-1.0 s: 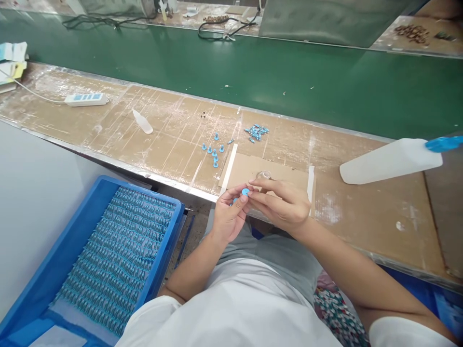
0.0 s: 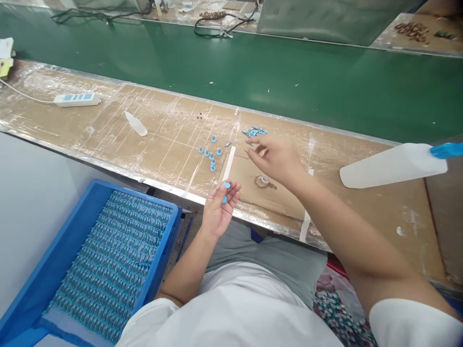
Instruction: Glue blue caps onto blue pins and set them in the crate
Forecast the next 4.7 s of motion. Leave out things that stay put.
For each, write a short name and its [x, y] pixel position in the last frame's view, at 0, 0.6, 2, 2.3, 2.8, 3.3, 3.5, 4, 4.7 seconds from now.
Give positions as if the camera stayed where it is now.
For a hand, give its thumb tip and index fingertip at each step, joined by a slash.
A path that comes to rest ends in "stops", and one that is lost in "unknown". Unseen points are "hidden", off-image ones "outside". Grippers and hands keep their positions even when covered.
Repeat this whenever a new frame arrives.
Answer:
round blue cap: [227, 185] [228, 187] [245, 193] [246, 194] [246, 194] [246, 193] [245, 193] [257, 195] [262, 203]
small blue pin: [228, 144] [227, 144] [284, 178] [288, 174] [272, 177] [271, 178] [272, 177] [282, 189] [276, 203]
left hand: [224, 186]/[229, 182] [227, 188]/[228, 183] [244, 197]/[243, 190] [245, 196]/[244, 190] [245, 197]/[245, 190] [244, 196]/[244, 190] [244, 197]/[245, 190] [255, 196]/[255, 190] [261, 204]/[262, 197]
right hand: [249, 151]/[245, 144] [229, 146]/[225, 145] [286, 181]/[287, 176] [290, 177]/[292, 171] [273, 180]/[271, 176] [273, 180]/[270, 177] [273, 181]/[271, 177] [284, 187]/[288, 182] [274, 207]/[282, 199]

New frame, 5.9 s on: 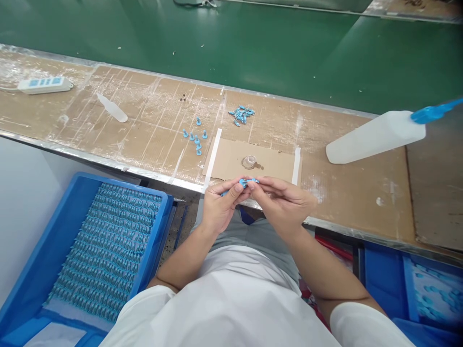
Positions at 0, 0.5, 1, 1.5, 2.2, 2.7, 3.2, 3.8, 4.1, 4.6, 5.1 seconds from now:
round blue cap: [242, 182] [246, 185] [256, 188] [262, 196] [261, 204] [259, 206] [258, 195] [254, 189] [247, 187] [210, 122] [204, 124]
small blue pin: [252, 180] [256, 185] [267, 185] [274, 193] [272, 197] [272, 200] [271, 190] [267, 191] [260, 187] [212, 116] [206, 120]
round blue cap: hidden hidden hidden hidden hidden hidden hidden hidden hidden [188, 187] [174, 186]
handful of spare blue caps: [224, 194] [225, 196] [237, 197] [244, 199] [245, 201] [241, 203] [240, 198] [212, 193] [199, 192] [182, 189] [168, 188]
left hand: [243, 185]/[241, 178] [247, 189]/[246, 182] [257, 192]/[254, 182] [265, 201]/[259, 191] [266, 206]/[256, 200] [264, 207]/[256, 199] [259, 195]/[253, 189] [260, 198]/[257, 188] [252, 199]/[250, 187] [180, 174]/[187, 168] [167, 174]/[172, 168]
right hand: [251, 188]/[258, 178] [253, 190]/[261, 182] [262, 191]/[272, 183] [268, 196]/[277, 189] [264, 201]/[264, 190] [262, 205]/[271, 196] [263, 191]/[272, 185] [259, 192]/[274, 176] [251, 188]/[263, 176] [212, 123]/[212, 115] [206, 127]/[205, 120]

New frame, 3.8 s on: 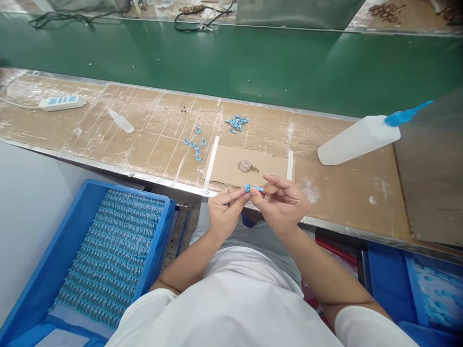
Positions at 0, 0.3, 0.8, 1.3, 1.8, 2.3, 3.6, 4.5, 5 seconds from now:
round blue cap: [247, 188] [241, 186] [208, 130] [203, 132] stops
small blue pin: [258, 189] [252, 186] [210, 125] [205, 128] stops
round blue cap: hidden hidden [188, 189] [176, 187] [185, 187] [207, 177] [202, 175] [212, 175] [224, 180]
small blue pin: hidden hidden hidden hidden [226, 132] [226, 132] [229, 131] [259, 147] [265, 163]
handful of spare blue caps: [210, 193] [199, 192] [183, 191] [170, 190] [187, 190] [205, 190] [201, 188] hidden hidden
left hand: [253, 196]/[250, 187] [246, 197]/[244, 186] [181, 177]/[187, 171] [169, 177]/[174, 172] [182, 174]/[188, 169] [201, 177]/[207, 173] [197, 174]/[199, 172] [211, 177]/[210, 171] [222, 182]/[223, 176]
right hand: [252, 191]/[264, 176] [245, 187]/[255, 176] [210, 131]/[209, 124] [205, 135]/[204, 129] [187, 179]/[183, 176] [209, 178]/[212, 170] [232, 132]/[236, 133] [263, 150]/[261, 151] [266, 163]/[267, 161]

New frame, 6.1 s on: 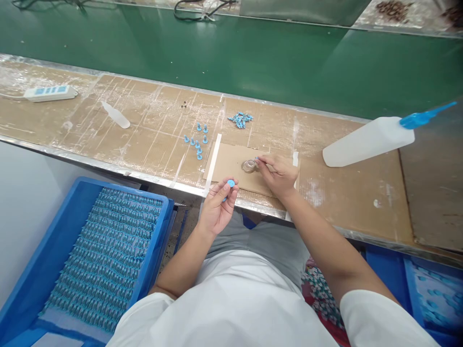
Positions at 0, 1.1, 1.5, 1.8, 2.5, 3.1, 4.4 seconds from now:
round blue cap: [231, 183] [239, 176] [249, 179] [247, 181] [247, 182] [246, 183] [253, 204]
small blue pin: [257, 160] [267, 157] [265, 174] [260, 179] [258, 181] [255, 181] [263, 196]
left hand: [229, 186]/[230, 179] [235, 177]/[234, 169] [245, 179]/[247, 171] [244, 182]/[246, 175] [244, 181]/[247, 178] [246, 183]/[246, 180] [254, 206]/[248, 200]
right hand: [259, 164]/[256, 159] [271, 155]/[273, 152] [264, 179]/[273, 172] [258, 183]/[267, 176] [256, 186]/[264, 178] [252, 189]/[261, 178] [257, 199]/[260, 192]

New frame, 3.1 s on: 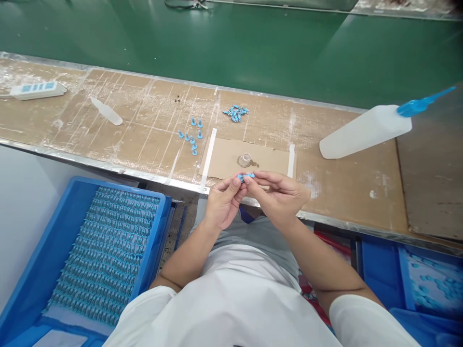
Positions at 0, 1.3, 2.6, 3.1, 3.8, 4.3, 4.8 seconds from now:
round blue cap: [240, 177] [247, 198] [213, 184] [192, 178] [206, 123] stops
small blue pin: [249, 175] [255, 190] [221, 175] [201, 170] [208, 117] stops
handful of spare blue caps: hidden [236, 196] hidden [185, 182] [181, 185] [177, 184] [189, 185]
left hand: [240, 178]/[240, 174] [248, 200]/[242, 194] [214, 182]/[215, 181] [193, 176]/[195, 175] [179, 167]/[185, 160] [176, 169]/[182, 159] [178, 166]/[194, 153]
right hand: [247, 183]/[256, 172] [250, 193]/[254, 186] [213, 185]/[213, 166] [194, 179]/[190, 150] [206, 123]/[208, 114] [207, 128]/[208, 117] [199, 184]/[191, 180]

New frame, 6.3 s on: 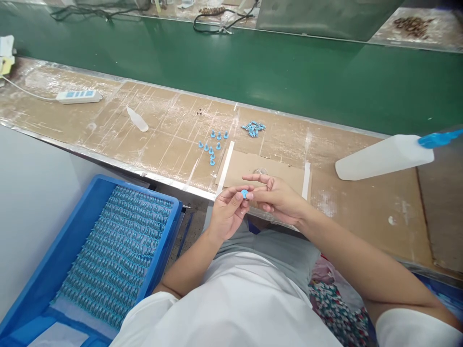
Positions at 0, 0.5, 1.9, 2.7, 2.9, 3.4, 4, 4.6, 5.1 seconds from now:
round blue cap: [245, 194] [232, 182] [238, 187] [243, 190] [242, 190] [243, 192] [243, 188] [258, 192] [257, 194]
small blue pin: hidden hidden [275, 171] [276, 166] [272, 167] [268, 170] [274, 166] [272, 190] [268, 192]
left hand: [243, 193]/[245, 188] [232, 184]/[230, 178] [237, 190]/[236, 183] [241, 193]/[240, 186] [241, 194]/[241, 187] [241, 195]/[240, 188] [242, 192]/[241, 184] [257, 192]/[258, 188] [256, 194]/[256, 190]
right hand: [247, 195]/[243, 177] [262, 140]/[264, 140] [278, 171]/[275, 172] [280, 168]/[280, 161] [274, 169]/[275, 162] [270, 172]/[269, 167] [278, 167]/[280, 163] [274, 194]/[282, 188] [268, 198]/[276, 191]

